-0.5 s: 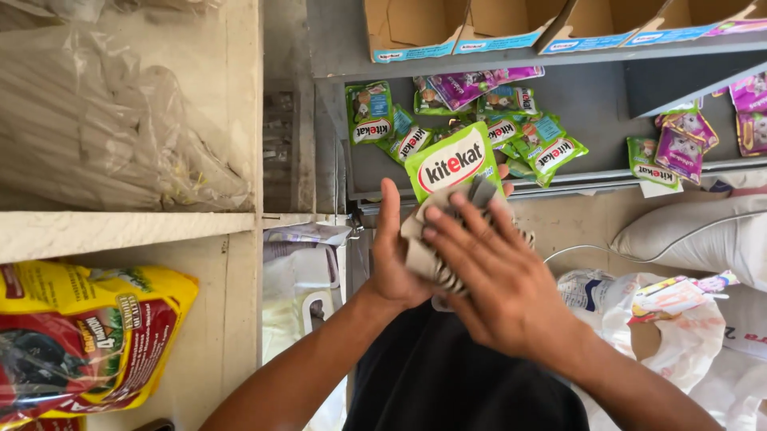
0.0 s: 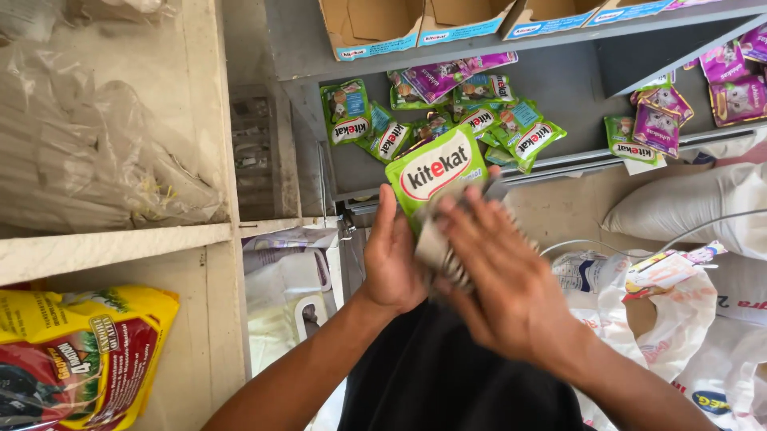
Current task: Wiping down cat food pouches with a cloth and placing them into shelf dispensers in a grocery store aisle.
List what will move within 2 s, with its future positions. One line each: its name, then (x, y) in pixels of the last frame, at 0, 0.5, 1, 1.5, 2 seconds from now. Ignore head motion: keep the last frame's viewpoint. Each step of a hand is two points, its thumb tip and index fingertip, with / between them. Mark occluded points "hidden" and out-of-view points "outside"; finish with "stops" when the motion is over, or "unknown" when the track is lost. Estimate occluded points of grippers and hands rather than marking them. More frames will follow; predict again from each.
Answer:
green Kitekat Junior cat food pouch: (445, 195) (436, 199) (444, 199) (414, 186) (410, 187)
grey striped cloth: (461, 242) (476, 241) (470, 250) (444, 268) (462, 235)
left hand: (383, 191)/(452, 175) (382, 192)/(450, 167) (389, 198)/(454, 165) (356, 182)/(430, 142) (344, 182)/(430, 142)
right hand: (440, 282)/(441, 218) (453, 271)/(456, 210) (454, 286)/(448, 224) (430, 318)/(419, 260) (449, 275)/(451, 220)

